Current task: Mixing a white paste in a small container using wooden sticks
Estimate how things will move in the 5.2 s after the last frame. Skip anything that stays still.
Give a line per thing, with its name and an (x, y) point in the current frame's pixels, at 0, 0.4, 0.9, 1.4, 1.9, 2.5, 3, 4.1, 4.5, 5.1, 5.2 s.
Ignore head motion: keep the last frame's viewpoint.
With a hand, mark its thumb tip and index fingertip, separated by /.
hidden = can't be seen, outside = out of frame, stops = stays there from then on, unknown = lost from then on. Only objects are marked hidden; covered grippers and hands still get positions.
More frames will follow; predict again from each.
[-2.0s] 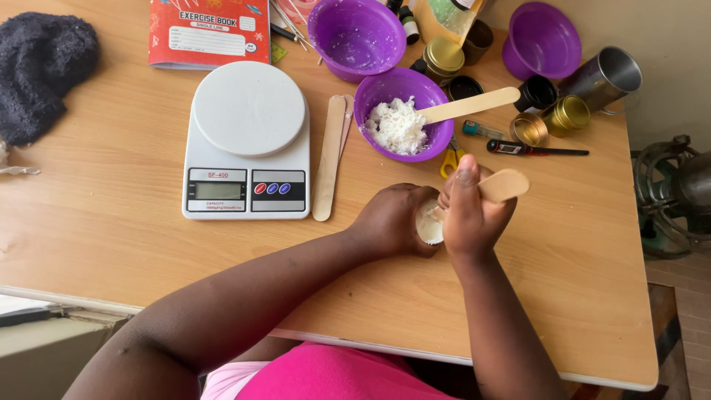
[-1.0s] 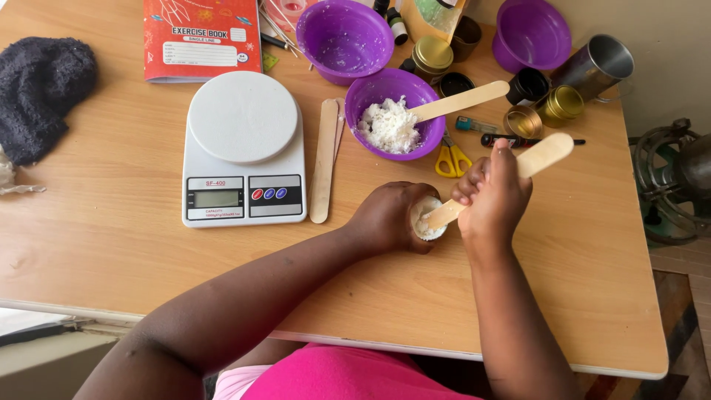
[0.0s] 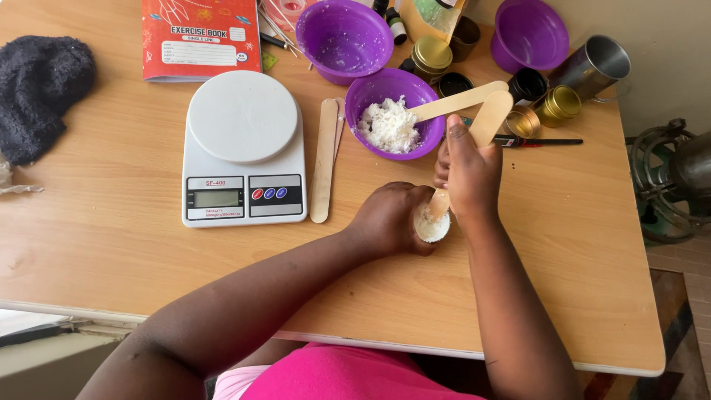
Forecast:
wide wooden stirring stick: (470, 154) (478, 163) (503, 191) (413, 183) (473, 155) (499, 190) (505, 202) (500, 228) (458, 207) (504, 216) (486, 225)
left hand: (435, 246)/(433, 203) (434, 247)/(437, 201) (434, 246)/(435, 199) (436, 244)/(424, 212) (435, 248)/(434, 205) (438, 257)/(436, 200) (442, 273)/(446, 188) (435, 253)/(434, 209) (432, 251)/(424, 211) (436, 253)/(433, 209) (438, 255)/(434, 208)
right hand: (453, 118)/(442, 157) (468, 119)/(463, 158) (491, 158)/(475, 202) (393, 176)/(394, 195) (457, 116)/(461, 159) (492, 156)/(478, 197) (486, 177)/(478, 215) (479, 197)/(467, 231) (430, 178)/(429, 215) (488, 185)/(474, 222) (464, 194)/(453, 230)

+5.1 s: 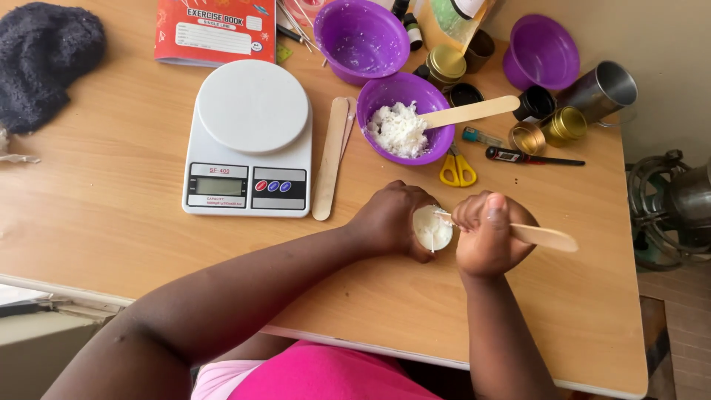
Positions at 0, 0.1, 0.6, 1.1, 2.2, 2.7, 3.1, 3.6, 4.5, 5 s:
wide wooden stirring stick: (509, 229) (492, 236) (467, 217) (509, 198) (463, 230) (506, 187) (508, 188) (513, 226) (498, 218) (518, 203)
left hand: (436, 261)/(436, 216) (437, 263)/(437, 216) (431, 255)/(425, 217) (433, 257)/(435, 213) (437, 256)/(428, 223) (439, 259)/(430, 223) (437, 261)/(427, 223) (421, 257)/(436, 196) (424, 249)/(440, 203) (425, 250)/(439, 187)
right hand: (496, 197)/(478, 232) (472, 203)/(457, 239) (455, 185)/(444, 222) (500, 166)/(477, 203) (451, 200)/(440, 233) (496, 155)/(476, 195) (510, 151)/(498, 190) (500, 195)/(490, 231) (480, 193)/(465, 220) (516, 170)/(503, 209)

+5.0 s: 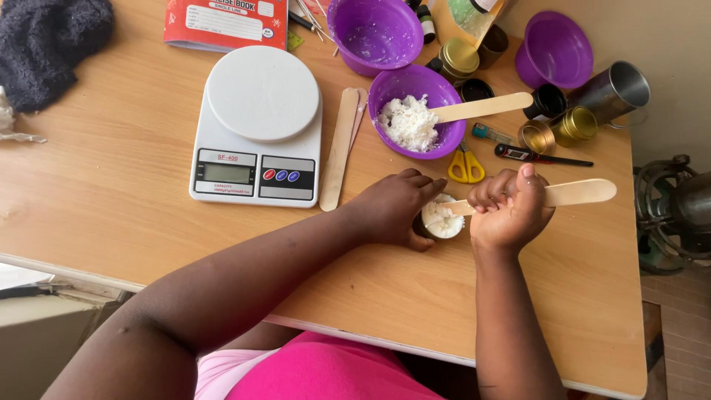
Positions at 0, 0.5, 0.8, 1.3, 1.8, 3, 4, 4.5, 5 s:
wide wooden stirring stick: (528, 199) (534, 206) (543, 223) (520, 203) (546, 207) (550, 210) (539, 212) (521, 225) (516, 214)
left hand: (430, 244)/(447, 182) (432, 245)/(423, 194) (430, 240)/(441, 187) (429, 238)/(446, 187) (430, 238)/(450, 190) (430, 244)/(451, 199) (436, 259)/(450, 184) (451, 248)/(452, 196) (444, 250)/(454, 201)
right hand: (528, 166)/(513, 205) (535, 174)/(514, 212) (544, 192)/(519, 225) (507, 180)/(497, 212) (557, 180)/(533, 211) (540, 195)/(531, 220) (518, 201)/(518, 225) (511, 193)/(492, 223) (502, 187)/(484, 215)

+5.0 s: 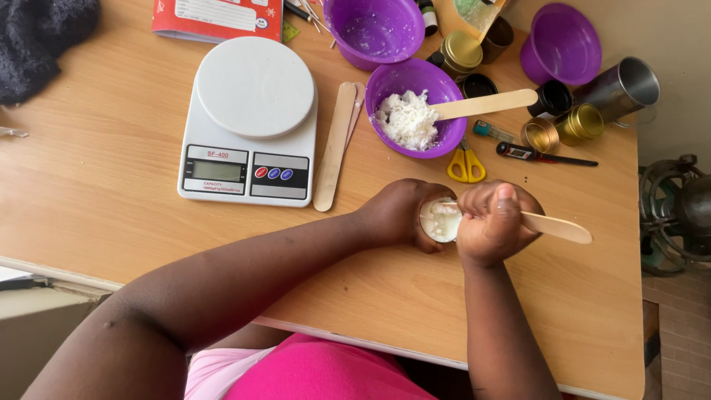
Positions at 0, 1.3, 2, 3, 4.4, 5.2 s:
wide wooden stirring stick: (518, 219) (511, 193) (524, 189) (570, 244) (494, 176) (472, 170)
small jar of white paste: (440, 220) (438, 222) (441, 221) (453, 236) hidden hidden
left hand: (442, 253)/(454, 202) (438, 253)/(450, 204) (447, 256)/(449, 204) (437, 251)/(474, 209) (445, 101)/(479, 102) (429, 89)/(469, 87)
right hand: (504, 190)/(484, 218) (514, 157)/(485, 188) (531, 162)/(498, 185) (519, 222)/(509, 250) (478, 134)/(461, 131) (458, 136)/(443, 137)

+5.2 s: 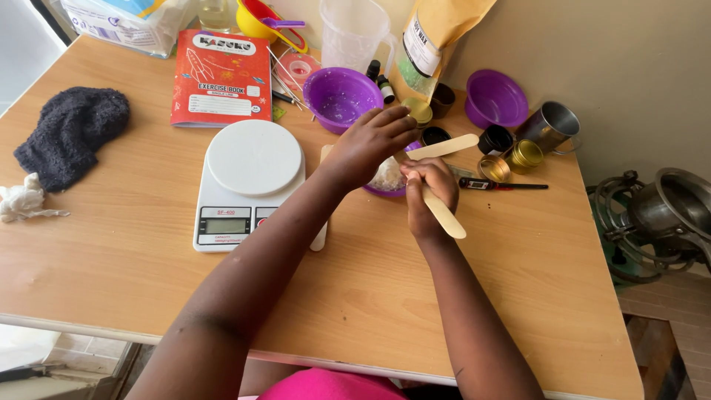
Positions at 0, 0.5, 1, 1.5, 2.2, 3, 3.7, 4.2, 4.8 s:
wide wooden stirring stick: (429, 196) (467, 181) (463, 174) (439, 219) (445, 221) (466, 233) (467, 197) (478, 198) (495, 201)
small jar of white paste: hidden (373, 114) (417, 256) (409, 259) stops
left hand: (389, 140)/(417, 136) (380, 134)/(372, 82) (414, 284)/(424, 241) (385, 191)/(389, 196) (378, 185)/(390, 193) (378, 189)/(385, 195) (379, 193)/(387, 198) (379, 192)/(385, 197) (382, 192)/(392, 201)
right hand: (413, 171)/(402, 173) (474, 156)/(447, 158) (458, 157)/(445, 153) (423, 217)/(419, 199) (429, 218)/(422, 212) (448, 230)/(442, 226) (469, 186)/(453, 185) (481, 186)/(466, 187) (501, 190)/(485, 191)

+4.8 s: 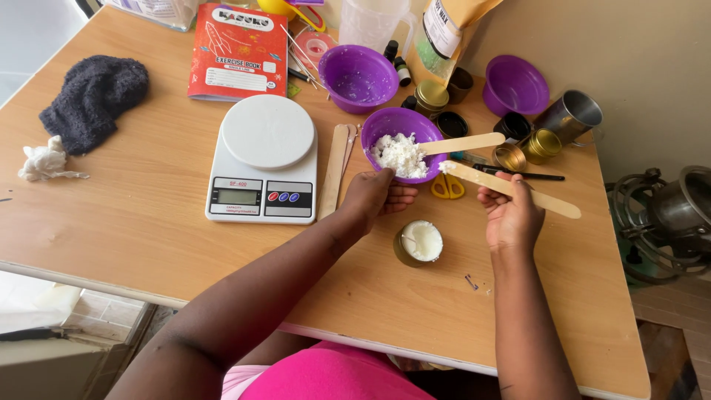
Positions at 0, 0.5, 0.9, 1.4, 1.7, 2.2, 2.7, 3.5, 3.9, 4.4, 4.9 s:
wide wooden stirring stick: (510, 189) (523, 214) (487, 223) (466, 198) (469, 194) (493, 201) (491, 205) (484, 199) (485, 199) (489, 197) (491, 198)
small jar of white paste: (419, 242) (426, 242) (416, 228) (419, 226) (419, 225) (422, 221) (424, 220) (426, 220) (424, 219) (423, 214) (422, 214)
left hand: (395, 173)/(405, 184) (447, 277)/(420, 212) (409, 255)/(426, 206) (431, 257)/(427, 201) (425, 252)/(426, 208) (433, 252)/(429, 202) (433, 251)/(432, 202) (429, 243)/(433, 197) (430, 243)/(430, 200) (431, 241)/(432, 190) (421, 236)/(430, 192)
right hand: (516, 177)/(500, 178) (532, 192)/(498, 210) (472, 211)/(455, 215) (443, 186)/(433, 200) (448, 179)/(438, 187) (496, 180)/(473, 195) (494, 181)/(474, 214) (491, 180)/(471, 203) (494, 180)/(473, 203) (503, 183)/(467, 172) (509, 178)/(484, 156)

